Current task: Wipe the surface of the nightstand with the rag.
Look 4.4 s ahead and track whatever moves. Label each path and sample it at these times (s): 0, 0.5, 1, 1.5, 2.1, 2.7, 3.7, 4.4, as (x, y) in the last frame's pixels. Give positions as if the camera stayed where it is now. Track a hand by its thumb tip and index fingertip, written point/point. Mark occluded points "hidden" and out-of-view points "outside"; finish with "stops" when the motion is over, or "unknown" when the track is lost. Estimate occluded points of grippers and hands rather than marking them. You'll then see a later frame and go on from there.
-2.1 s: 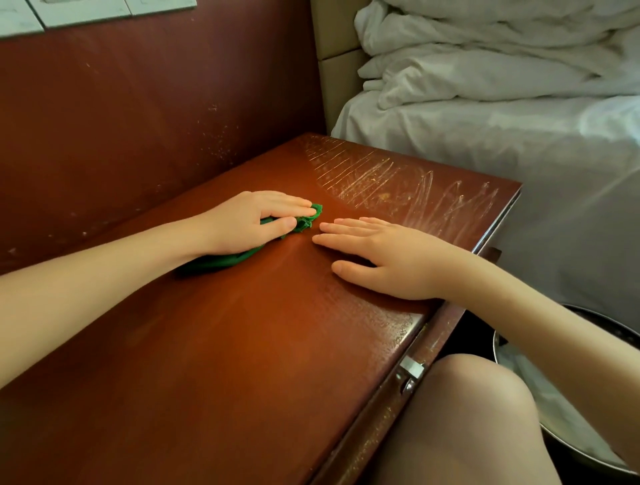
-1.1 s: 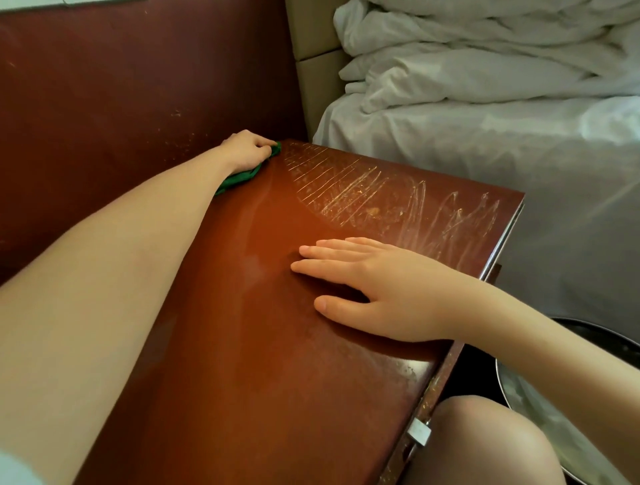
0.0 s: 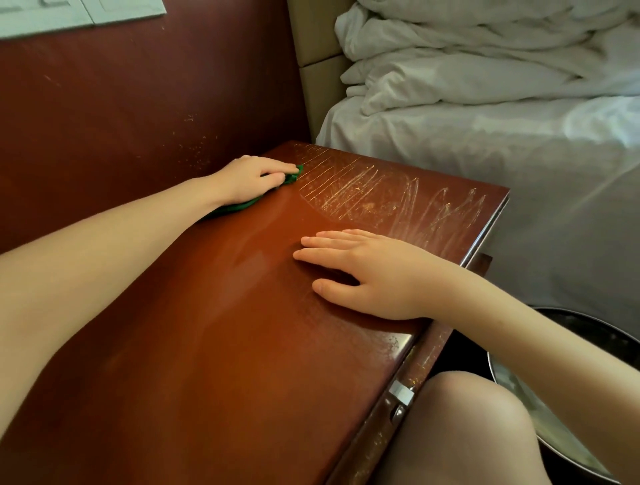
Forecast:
green rag: (256, 198) (251, 239) (247, 208) (258, 175) (271, 161) (259, 193) (251, 200) (275, 166)
left hand: (281, 175)/(297, 167) (285, 219)/(307, 204) (274, 182)/(289, 172) (280, 151)/(286, 147) (292, 141)/(298, 137) (285, 173)/(306, 164) (277, 177)/(295, 169) (294, 142)/(304, 137)

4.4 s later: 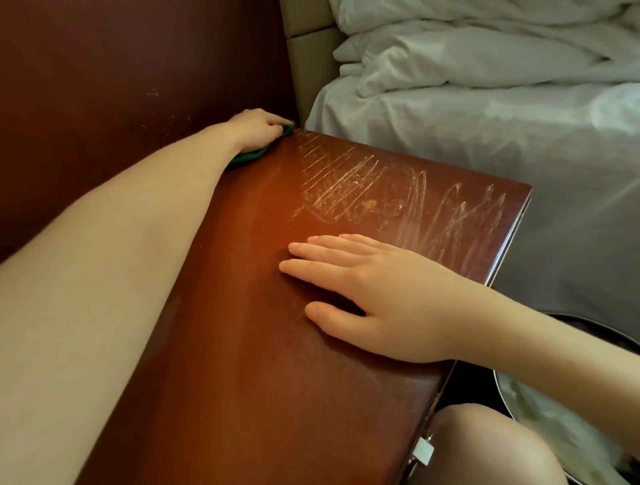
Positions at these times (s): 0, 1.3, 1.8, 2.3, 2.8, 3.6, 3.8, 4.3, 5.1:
green rag: (258, 153) (251, 194) (240, 214) (252, 178) (272, 158) (275, 159) (272, 164) (262, 191) (257, 190)
left hand: (281, 125)/(291, 120) (282, 176)/(307, 165) (278, 193)/(306, 182) (284, 153)/(301, 146) (298, 129)/(307, 126) (303, 137)/(319, 132) (302, 143)/(320, 138) (293, 172)/(319, 162) (290, 171)/(317, 163)

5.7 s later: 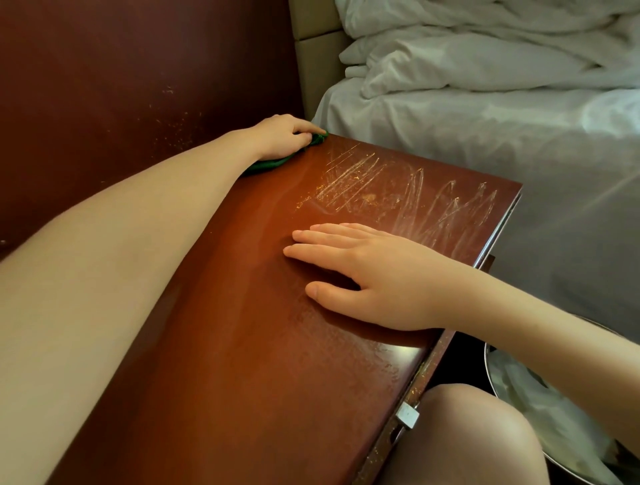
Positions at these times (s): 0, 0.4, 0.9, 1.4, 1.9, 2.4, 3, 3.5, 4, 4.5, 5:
green rag: (283, 159) (290, 155) (289, 160) (284, 178) (279, 201) (286, 168) (302, 154) (303, 159) (298, 174) (292, 200) (286, 178)
left hand: (310, 134)/(325, 132) (314, 131)/(329, 131) (314, 141)/(335, 137) (311, 163)/(337, 155) (306, 186)/(338, 179) (312, 145)/(332, 143) (322, 132)/(340, 130) (327, 138)/(346, 134) (326, 156)/(347, 152) (315, 185)/(346, 178) (312, 156)/(334, 155)

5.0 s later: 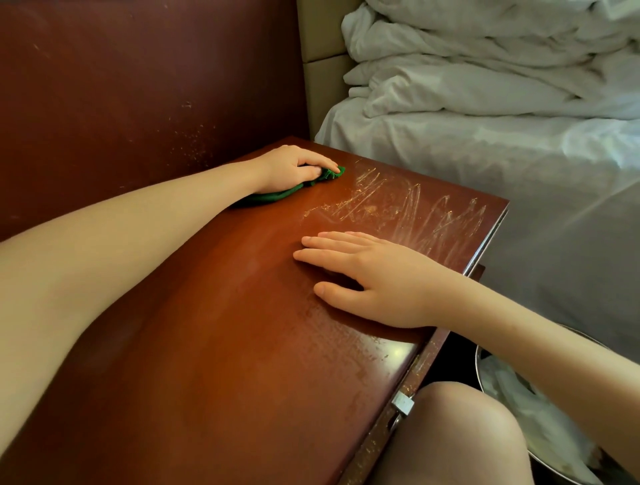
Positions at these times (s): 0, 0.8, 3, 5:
green rag: (293, 189) (297, 166) hidden (267, 222)
left hand: (318, 169)/(338, 169) (314, 142)/(326, 141) unknown
right hand: (310, 284)/(285, 243) (309, 283)/(282, 242) (371, 280)/(339, 260) (389, 274)/(346, 265)

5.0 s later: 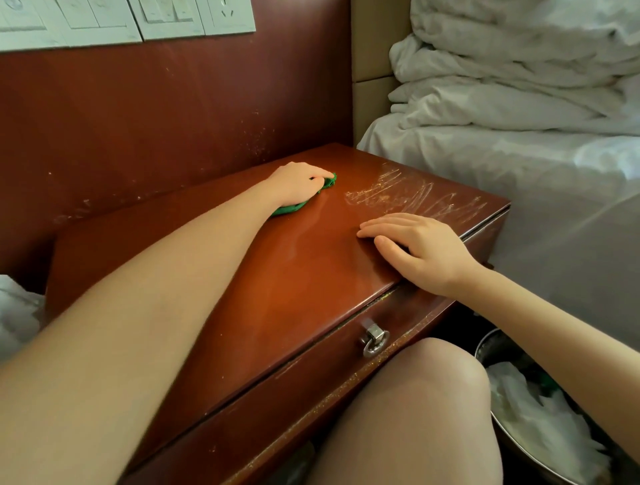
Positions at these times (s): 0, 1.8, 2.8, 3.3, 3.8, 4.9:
green rag: (302, 203) hidden hidden hidden (305, 256) (325, 253)
right hand: (377, 232)/(352, 232) (406, 247)/(388, 234) (408, 248)/(389, 236) (407, 247)/(388, 234) (406, 248)/(385, 232) (410, 251)/(390, 224)

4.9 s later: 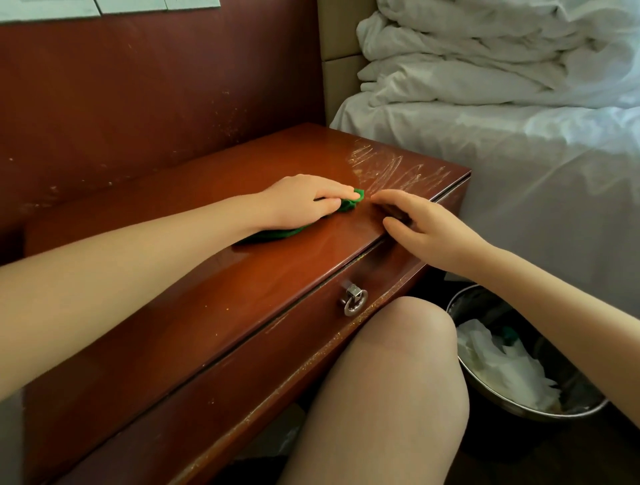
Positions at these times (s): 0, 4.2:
right hand: (382, 217)/(364, 194) (367, 227)/(343, 216)

